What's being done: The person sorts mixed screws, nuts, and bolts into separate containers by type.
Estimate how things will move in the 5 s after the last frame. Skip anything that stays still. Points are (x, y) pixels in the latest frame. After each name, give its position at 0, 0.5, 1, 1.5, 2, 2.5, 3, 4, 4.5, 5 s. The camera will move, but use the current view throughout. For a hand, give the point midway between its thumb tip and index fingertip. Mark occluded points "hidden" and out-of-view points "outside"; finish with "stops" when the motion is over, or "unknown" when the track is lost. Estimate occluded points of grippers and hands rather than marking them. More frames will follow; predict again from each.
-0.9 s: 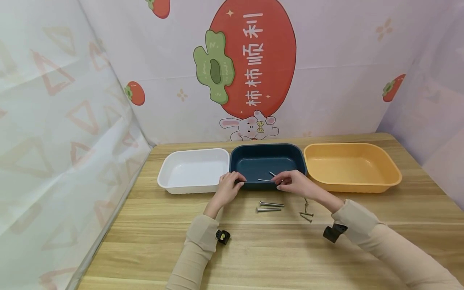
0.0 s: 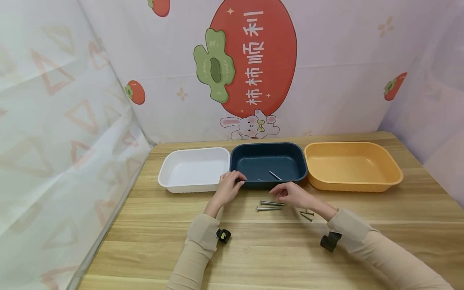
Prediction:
long silver bolt: (272, 203) (272, 203) (271, 203) (271, 203) (271, 202) (270, 200) (270, 200) (274, 187) (275, 177) (275, 171)
right hand: (274, 198) (274, 201) (273, 203) (273, 205) (273, 205) (273, 203) (274, 202) (277, 188) (278, 180) (278, 173)

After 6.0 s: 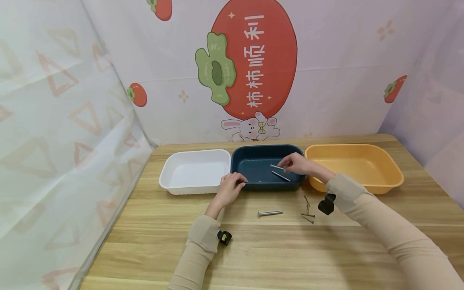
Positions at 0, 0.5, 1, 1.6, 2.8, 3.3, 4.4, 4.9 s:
right hand: (283, 170) (284, 169) (285, 166) (283, 176) (277, 199) (274, 206) (268, 215) (270, 217)

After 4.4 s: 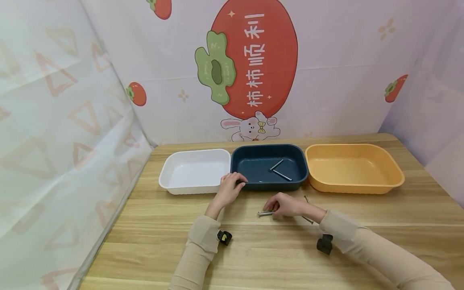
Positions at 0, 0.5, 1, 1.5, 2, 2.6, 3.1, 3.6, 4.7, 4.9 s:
long silver bolt: (269, 213) (269, 214) (269, 215) (269, 214) (266, 207) (269, 195) (272, 184) (274, 176) (281, 174) (282, 173)
right hand: (269, 215) (270, 217) (270, 217) (270, 216) (267, 210) (271, 198) (275, 186) (276, 178) (281, 173) (283, 171)

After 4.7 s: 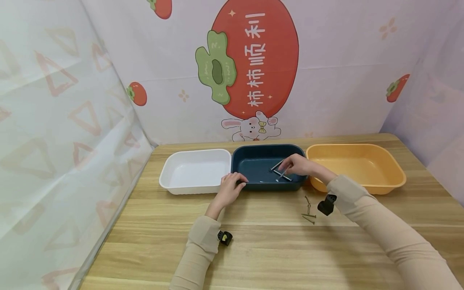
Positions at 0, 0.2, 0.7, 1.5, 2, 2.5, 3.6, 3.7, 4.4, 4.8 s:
right hand: (282, 173) (283, 171) (287, 166) (312, 171) (331, 175) (350, 180) (368, 186) stops

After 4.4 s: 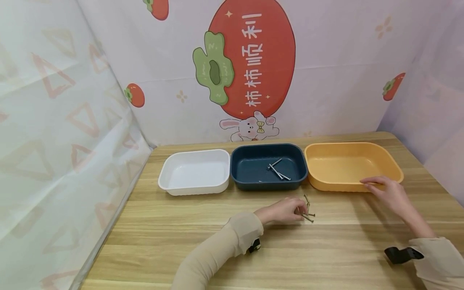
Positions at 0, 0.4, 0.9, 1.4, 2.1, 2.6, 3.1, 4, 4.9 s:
small brass screw: (307, 218) (307, 218) (307, 220) (306, 220) (310, 211) (315, 202) (322, 191) (327, 178) (322, 176)
left hand: (306, 219) (306, 218) (306, 220) (306, 220) (308, 211) (313, 202) (319, 193) (326, 180) (328, 179)

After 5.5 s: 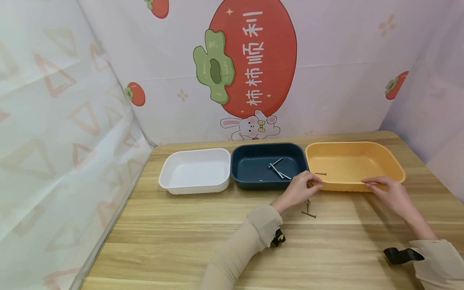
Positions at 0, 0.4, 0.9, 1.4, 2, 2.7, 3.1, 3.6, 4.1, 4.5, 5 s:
left hand: (324, 186) (321, 195) (317, 203) (313, 209) (310, 213) stops

